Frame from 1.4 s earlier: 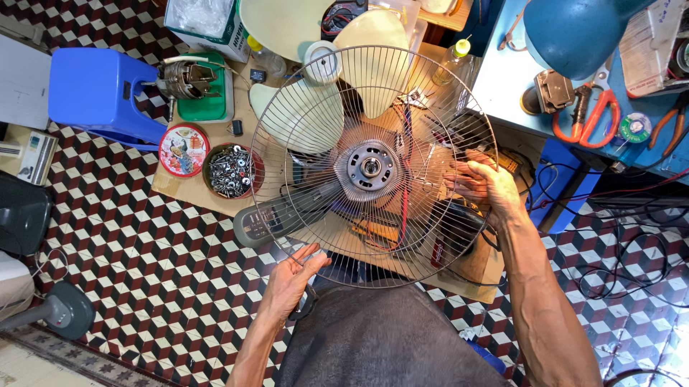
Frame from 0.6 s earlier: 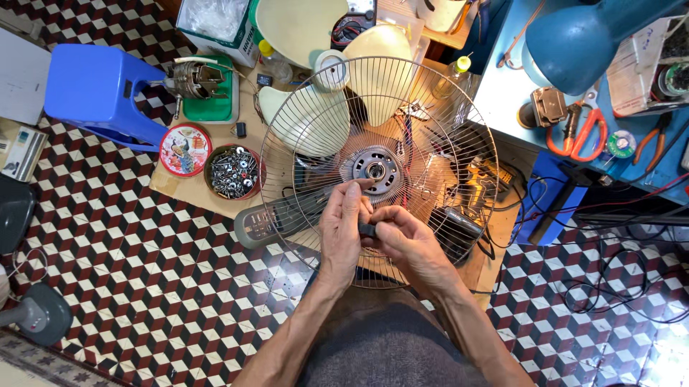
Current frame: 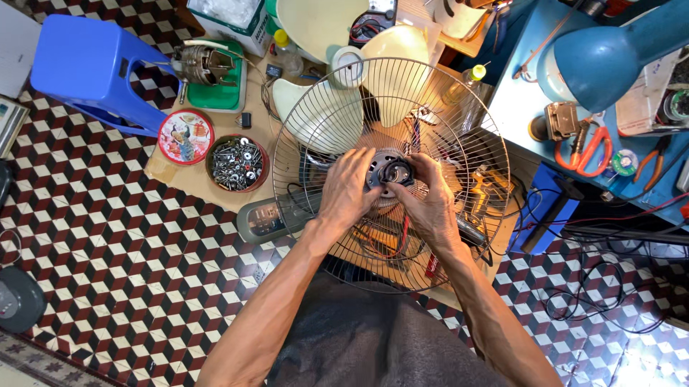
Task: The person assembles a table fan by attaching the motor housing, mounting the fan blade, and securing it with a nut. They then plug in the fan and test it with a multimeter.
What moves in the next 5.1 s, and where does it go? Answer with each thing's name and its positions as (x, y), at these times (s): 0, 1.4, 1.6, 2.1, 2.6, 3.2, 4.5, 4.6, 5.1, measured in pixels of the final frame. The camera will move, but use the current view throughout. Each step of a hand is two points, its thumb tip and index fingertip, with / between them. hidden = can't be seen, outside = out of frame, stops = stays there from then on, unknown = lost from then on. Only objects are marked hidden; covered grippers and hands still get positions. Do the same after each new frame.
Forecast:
left hand: (382, 193)/(372, 148) (382, 205)/(367, 157) (380, 204)/(368, 158) (380, 203)/(368, 157) (380, 204)/(368, 159) (387, 207)/(367, 158) (387, 209)/(368, 158) (388, 208)/(369, 158) (386, 197)/(371, 151)
right hand: (390, 188)/(415, 154) (373, 190)/(390, 157) (371, 186)/(395, 160) (370, 184)/(395, 159) (376, 192)/(394, 148) (396, 179)/(412, 181) (406, 182)/(409, 155) (397, 180)/(403, 149) (378, 181)/(408, 168)

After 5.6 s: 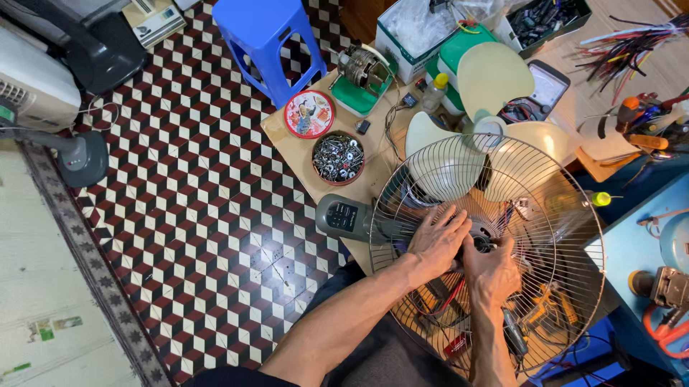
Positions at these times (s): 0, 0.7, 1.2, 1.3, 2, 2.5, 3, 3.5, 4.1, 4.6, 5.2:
round wire fan guard: (484, 245) (497, 250) (498, 253) (498, 255) (506, 255) (495, 263) (509, 255) (501, 264) (496, 260) (510, 257) (503, 249)
grey fan body with control panel: (366, 223) (366, 223) (366, 223) (366, 223) (393, 229) (395, 232) (405, 229) (400, 234) (396, 232) (410, 228) (403, 224)
black plastic locking ring: (483, 243) (481, 248) (480, 250) (482, 252) (487, 253) (483, 256) (487, 255) (486, 259) (480, 256) (484, 251) (481, 246)
left hand: (455, 262)/(467, 220) (466, 283)/(469, 217) (464, 273)/(469, 215) (451, 238)/(450, 193) (392, 200)/(396, 194) (391, 197)/(395, 192) (398, 198)/(402, 194) (394, 202)/(399, 196) (389, 197)/(395, 195) (397, 192)/(401, 188) (392, 189)/(397, 186)
right hand: (469, 240)/(498, 246) (471, 266)/(495, 239) (464, 265)/(495, 234) (468, 267)/(479, 230) (473, 238)/(498, 252) (474, 275)/(479, 235) (480, 274)/(478, 243) (466, 263)/(490, 245) (464, 261)/(486, 245) (465, 247)/(490, 242) (467, 238)/(494, 242)

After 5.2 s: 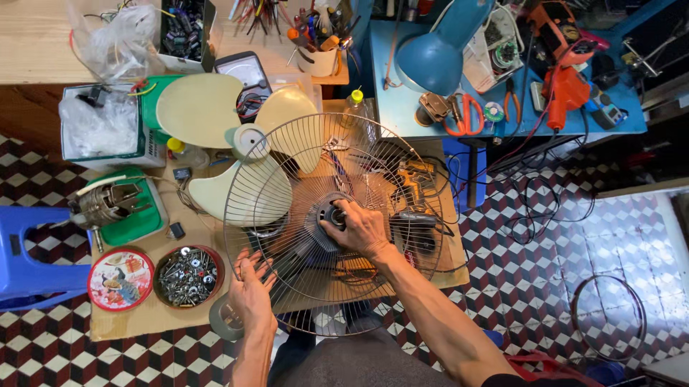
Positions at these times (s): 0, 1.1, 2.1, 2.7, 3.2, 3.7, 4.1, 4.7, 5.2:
round wire fan guard: (334, 220) (341, 221) (340, 226) (312, 241) stops
grey fan body with control panel: (280, 271) (267, 300) (245, 306) stops
black plastic locking ring: (336, 216) (330, 225) stops
pale green three-blade fan propeller: (251, 142) (251, 142) (155, 106) (241, 177) (290, 200) (331, 221) (330, 225) (497, 243) (503, 259)
left hand: (245, 261)/(248, 250) (215, 234)/(218, 229) (67, 201)/(92, 195) (185, 275)/(192, 266) (213, 278)/(221, 271) (239, 289)/(254, 280) (249, 289)/(263, 277) outside (395, 381)/(400, 356)
right hand: (323, 223)/(337, 204) (327, 239)/(342, 202) (351, 285)/(362, 261) (289, 281)/(308, 242) (314, 285)/(339, 250) (324, 285)/(360, 255) (324, 294)/(359, 269) (522, 297)/(505, 240) (533, 293)/(506, 248)

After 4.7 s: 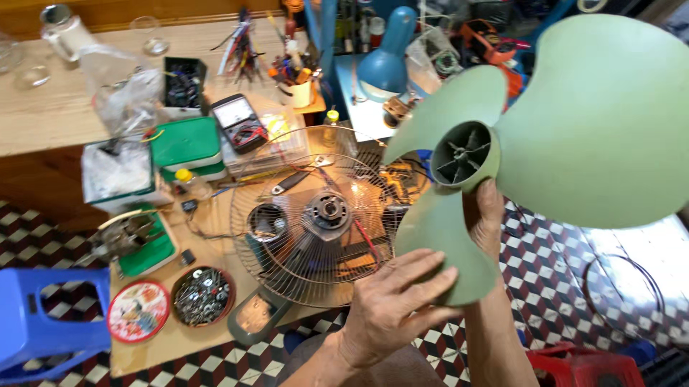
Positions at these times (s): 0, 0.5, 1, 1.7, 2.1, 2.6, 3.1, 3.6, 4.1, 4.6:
round wire fan guard: (325, 213) (325, 213) (325, 213) (325, 213) (325, 213) (342, 204) (345, 202) stops
grey fan body with control panel: (274, 292) (274, 292) (274, 292) (274, 292) (274, 292) (294, 281) stops
pale green three-blade fan propeller: (465, 156) (479, 188) (480, 179) (412, 177) (393, 179) (361, 193) (355, 195) stops
left hand: (454, 315)/(447, 274) (412, 273)/(412, 249) (329, 248)/(327, 238) (341, 209)/(338, 204) (337, 211)/(333, 195) (275, 250)/(252, 245) (276, 256)/(261, 245) stops
right hand: (490, 182)/(472, 156) (501, 190)/(477, 171) (507, 188)/(486, 173) (437, 173)/(412, 166) (393, 182)/(396, 167) (359, 214)/(362, 165) (353, 217)/(353, 169) (355, 215)/(355, 170) (357, 218)/(349, 177) (349, 218)/(351, 177)

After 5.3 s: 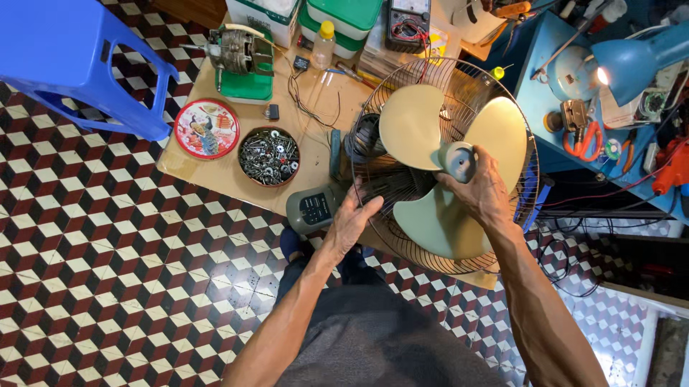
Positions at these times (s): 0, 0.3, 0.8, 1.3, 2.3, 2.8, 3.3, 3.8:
pale green three-blade fan propeller: (460, 162) (462, 162) (455, 154) (441, 150) (449, 142) (454, 155) stops
left hand: (379, 196)/(371, 172) (377, 207)/(369, 173) (418, 187)/(408, 160) (437, 177)/(441, 128) (452, 164)/(446, 138) (456, 158)/(446, 153) (453, 157)/(450, 152) (459, 155)/(452, 150)
right hand: (438, 178)/(474, 148) (445, 182)/(479, 154) (462, 164)/(467, 154) (440, 152)/(445, 149) (603, 152)/(600, 152) (490, 215)/(482, 219) (415, 222)/(412, 218) (433, 223)/(436, 217)

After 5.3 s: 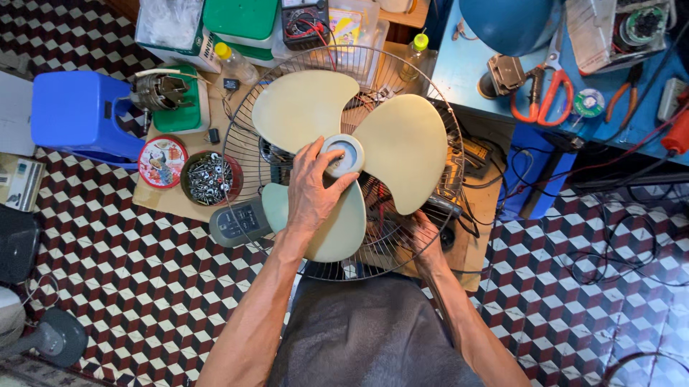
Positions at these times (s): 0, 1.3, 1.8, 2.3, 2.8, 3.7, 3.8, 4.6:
red and grey handled pliers: hidden (442, 196) (357, 199) (354, 197) (357, 196) (354, 196) (353, 195) (519, 232)
left hand: (356, 178)/(339, 152) (353, 182)/(325, 132) (345, 195)/(328, 134) (342, 192)/(327, 134) (346, 191)/(327, 134) (344, 191)/(328, 130) (344, 192)/(326, 133) (342, 170)/(338, 159)
right hand: (407, 219)/(406, 206) (428, 205)/(415, 203) (358, 205)/(348, 213) (355, 206)/(342, 214) (360, 200)/(349, 213) (357, 197)/(351, 214) (358, 197)/(351, 215) (523, 228)/(501, 237)

